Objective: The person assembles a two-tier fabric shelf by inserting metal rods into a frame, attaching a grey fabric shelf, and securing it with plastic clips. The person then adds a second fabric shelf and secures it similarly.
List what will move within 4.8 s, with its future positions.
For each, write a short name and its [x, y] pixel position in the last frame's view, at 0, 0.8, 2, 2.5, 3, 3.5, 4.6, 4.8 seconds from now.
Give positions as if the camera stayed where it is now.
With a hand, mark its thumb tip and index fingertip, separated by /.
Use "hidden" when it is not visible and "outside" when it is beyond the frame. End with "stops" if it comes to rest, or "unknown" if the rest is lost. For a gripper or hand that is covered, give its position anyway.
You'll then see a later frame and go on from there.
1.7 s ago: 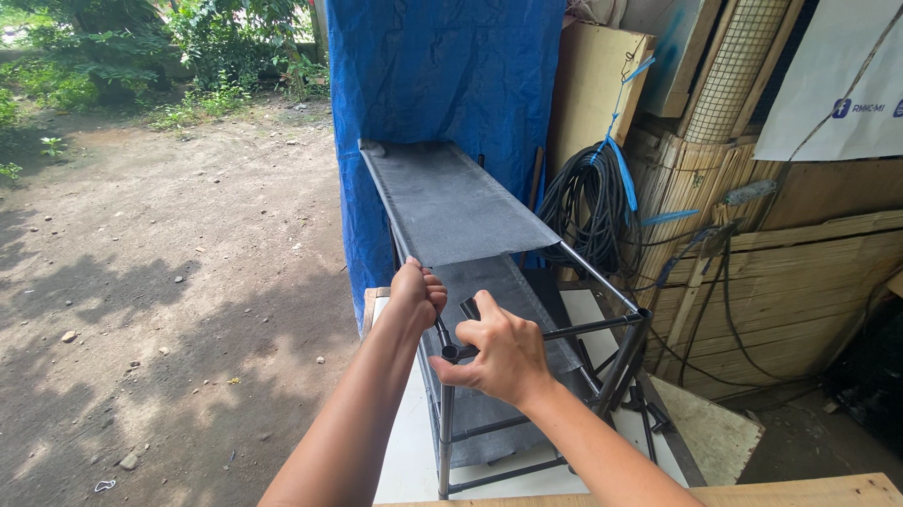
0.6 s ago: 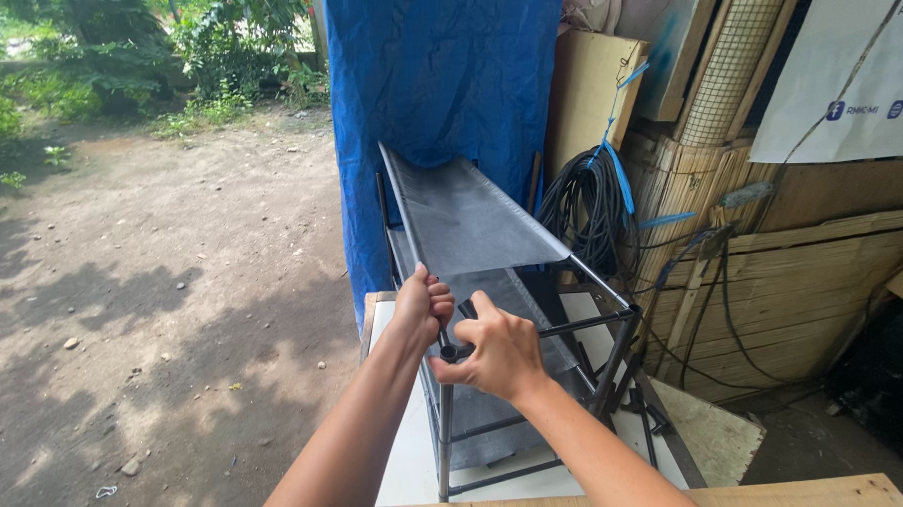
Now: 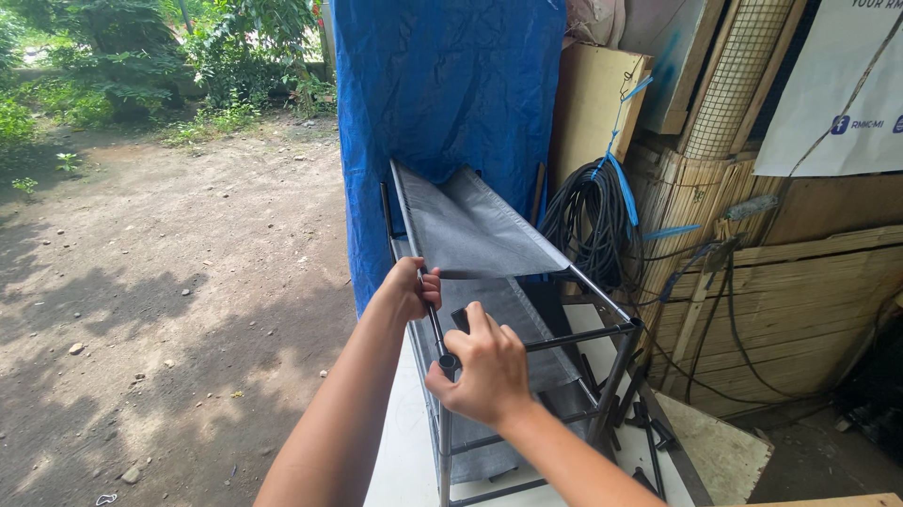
black tube shelf rack with grey tiers: [501, 349] [499, 349] [505, 347] [505, 348] [500, 351] [504, 352] [492, 314] [490, 311]
grey fabric shelf with metal rods: [466, 225] [463, 220] [461, 224] [470, 229] [459, 227] [462, 225] [465, 204] [462, 198]
left hand: [422, 259]/[434, 271] [435, 263]/[420, 278] [437, 275]/[436, 292] [443, 273]/[427, 289] [433, 272]/[420, 294] [438, 277]/[427, 293] [491, 250]/[486, 266] [494, 253]/[491, 272]
right hand: [437, 368]/[458, 360] [442, 364]/[455, 366] [434, 359]/[450, 361] [439, 364]/[454, 365] [435, 367]/[449, 365] [437, 370]/[454, 368] [545, 319]/[546, 329] [555, 326]/[559, 335]

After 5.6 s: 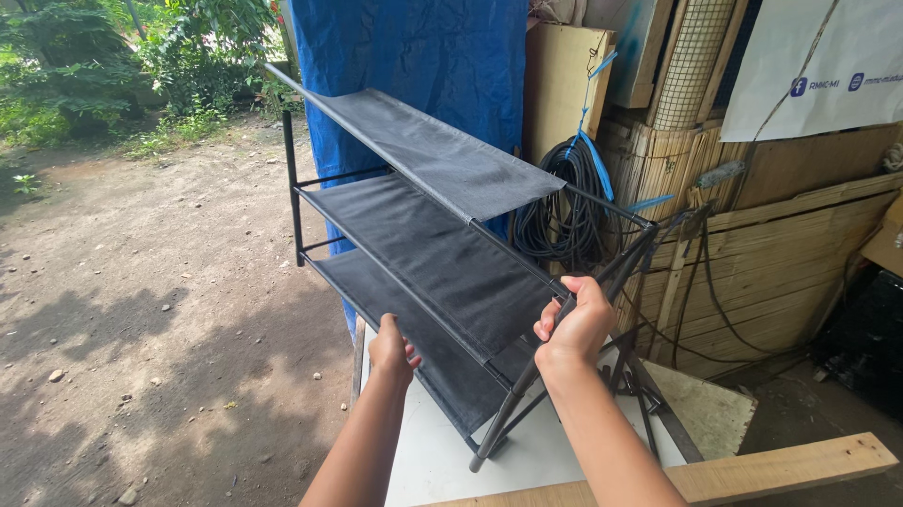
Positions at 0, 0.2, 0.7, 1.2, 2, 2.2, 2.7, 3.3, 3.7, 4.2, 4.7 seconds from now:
black tube shelf rack with grey tiers: [444, 275] [431, 267] [430, 253] [395, 265] [376, 289] [402, 286] [434, 268] [412, 315] [442, 310] [450, 347] [465, 323]
grey fabric shelf with metal rods: [430, 151] [424, 151] [408, 142] [322, 147] [293, 163] [335, 177] [369, 147] [402, 209] [439, 208] [451, 259] [464, 225]
left hand: [393, 316]/[400, 332] [409, 309]/[398, 326] [391, 261]/[392, 273] [384, 263]/[402, 265] [480, 291]/[485, 298] [488, 292]/[489, 280] [399, 229]/[408, 275] [523, 260]/[526, 288] [570, 271]/[547, 295] [595, 324]/[566, 333] [399, 261]/[353, 239]
right hand: [575, 278]/[570, 293] [599, 271]/[595, 289] [645, 225]/[643, 238] [660, 148]/[644, 186] [495, 233]/[483, 237] [514, 233]/[498, 241] [528, 216]/[507, 220] [495, 274]/[486, 282] [534, 310]/[530, 324] [538, 356]/[533, 366] [539, 325]/[547, 332]

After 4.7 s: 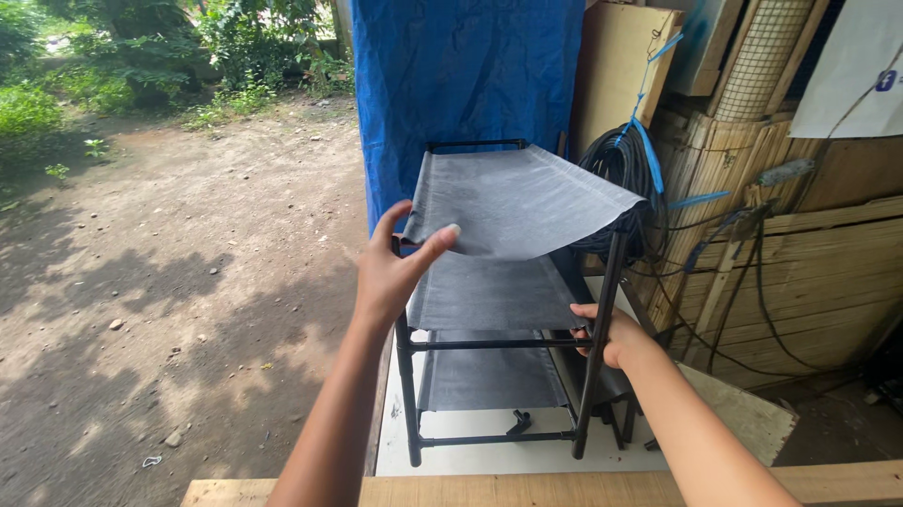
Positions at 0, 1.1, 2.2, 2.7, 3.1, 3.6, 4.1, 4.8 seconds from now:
black tube shelf rack with grey tiers: [497, 299] [491, 316] [497, 314] [496, 306] [495, 302] [502, 301] [508, 306] [511, 300]
grey fabric shelf with metal rods: [505, 197] [496, 242] [501, 235] [499, 231] [498, 227] [501, 218] [508, 223] [509, 212]
black plastic corner connector: hidden hidden hidden hidden hidden hidden [487, 353] [451, 293]
left hand: [441, 226]/[396, 203] [424, 261]/[426, 274] [431, 244]/[432, 257] [430, 225]/[427, 243] [426, 217]/[422, 229] [429, 217]/[429, 226] [433, 220]/[429, 220] [442, 202]/[437, 216]
right hand: [572, 305]/[580, 314] [591, 257]/[581, 271] [602, 252]/[606, 273] [570, 226]/[555, 247] [575, 223]/[558, 241] [572, 195]/[573, 217] [466, 328]/[453, 323] [452, 258]/[452, 266]

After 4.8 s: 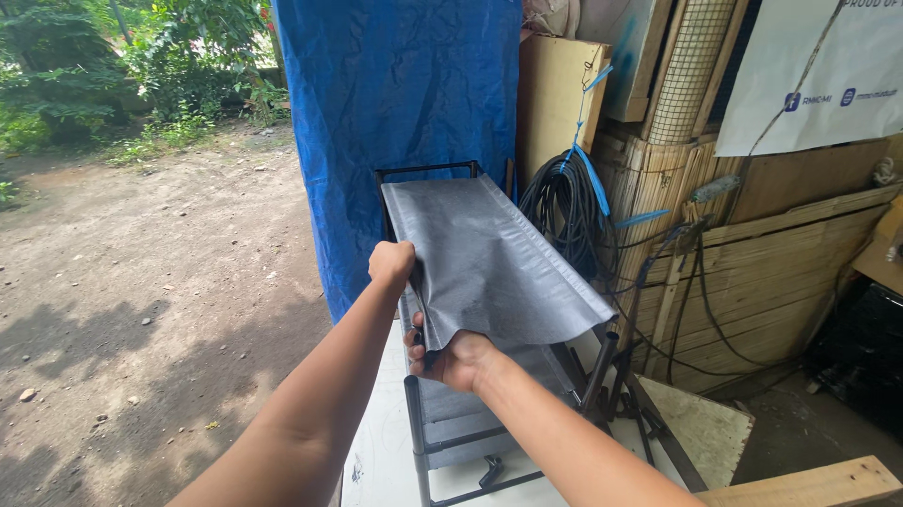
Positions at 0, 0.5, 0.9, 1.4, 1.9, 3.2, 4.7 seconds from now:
black tube shelf rack with grey tiers: [487, 345] [482, 346] [480, 344] [483, 345] [471, 344] stops
grey fabric shelf with metal rods: [477, 253] [476, 254] [471, 261] [475, 254] [465, 252] [465, 251] [455, 249]
black plastic corner connector: [423, 348] [558, 363] [619, 317] [599, 318] [579, 318] [569, 317] [557, 280]
left hand: [407, 245]/[403, 258] [403, 238]/[403, 248] [391, 257]/[397, 266] [408, 264]/[407, 291] [392, 270]/[389, 279] [384, 261]/[383, 300] [552, 298]/[559, 304]
right hand: [422, 310]/[423, 319] [543, 324]/[526, 337] [595, 270]/[590, 296] [565, 256]/[556, 280] [570, 264]/[552, 302] [563, 275]/[557, 308] [532, 249]/[533, 276]

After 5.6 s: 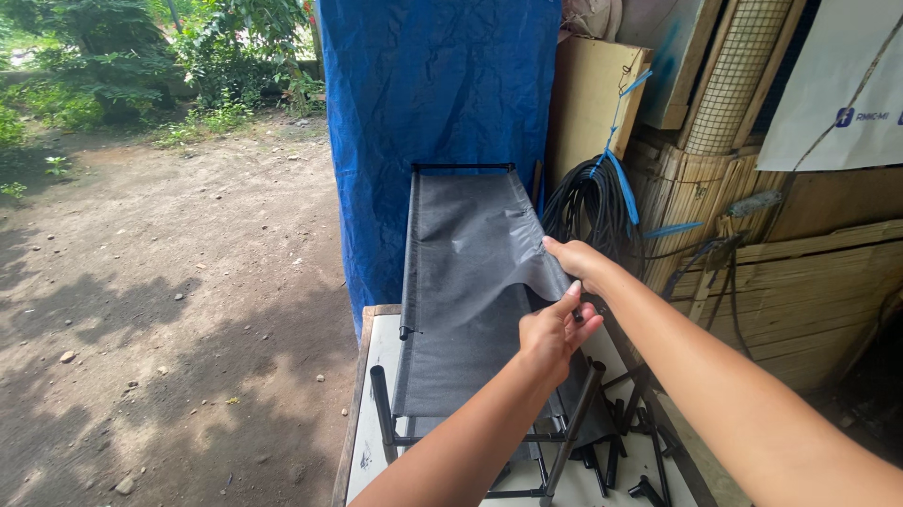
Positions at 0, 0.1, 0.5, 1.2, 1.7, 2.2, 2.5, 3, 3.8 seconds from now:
black plastic corner connector: [584, 300] [585, 301] [589, 308] [532, 332] [480, 354] [630, 308] [619, 334] [626, 325] [621, 327]
left hand: [576, 286]/[584, 304] [577, 288]/[583, 307] [439, 250]/[425, 279] [428, 278]/[417, 288] [429, 272]/[417, 289] [560, 327]/[563, 339] [605, 388]/[607, 353] [623, 359]/[613, 338] [622, 388]/[614, 362]
right hand: [545, 238]/[542, 264] [544, 237]/[544, 259] [553, 263]/[563, 303] [418, 313]/[425, 335] [465, 330]/[445, 316] [630, 288]/[605, 284] [621, 313]/[598, 313] [629, 303]/[605, 298] [627, 314]/[612, 343]

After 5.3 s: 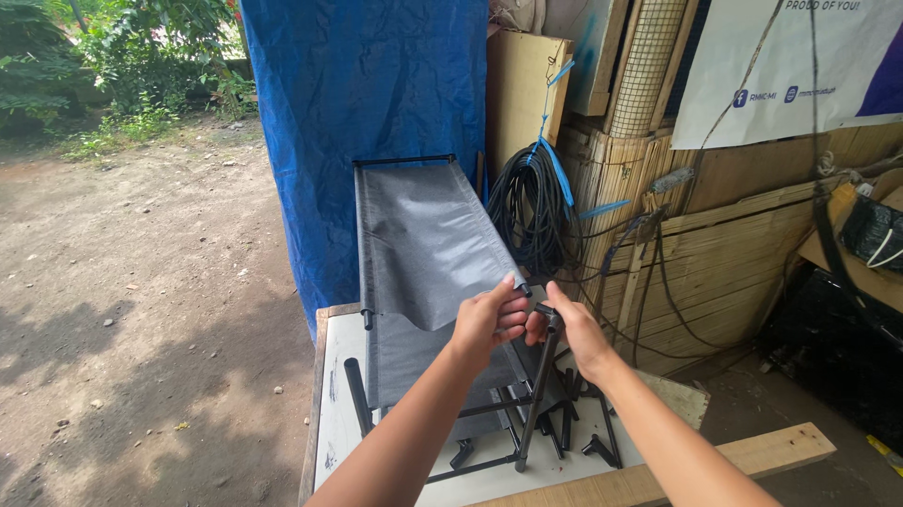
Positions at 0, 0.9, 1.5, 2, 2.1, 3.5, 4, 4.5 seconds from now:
left hand: [510, 284]/[520, 301] [541, 288]/[550, 296] [537, 292]/[558, 318] [538, 299]/[555, 318] [529, 293]/[549, 310] [501, 297]/[542, 315] [500, 294]/[511, 297] [507, 285]/[535, 310]
right hand: [556, 289]/[536, 326] [564, 297]/[538, 302] [555, 250]/[545, 275] [512, 247]/[505, 273] [517, 261]/[515, 282] [499, 239]/[503, 247] [500, 239]/[505, 248] [502, 248]/[501, 262]

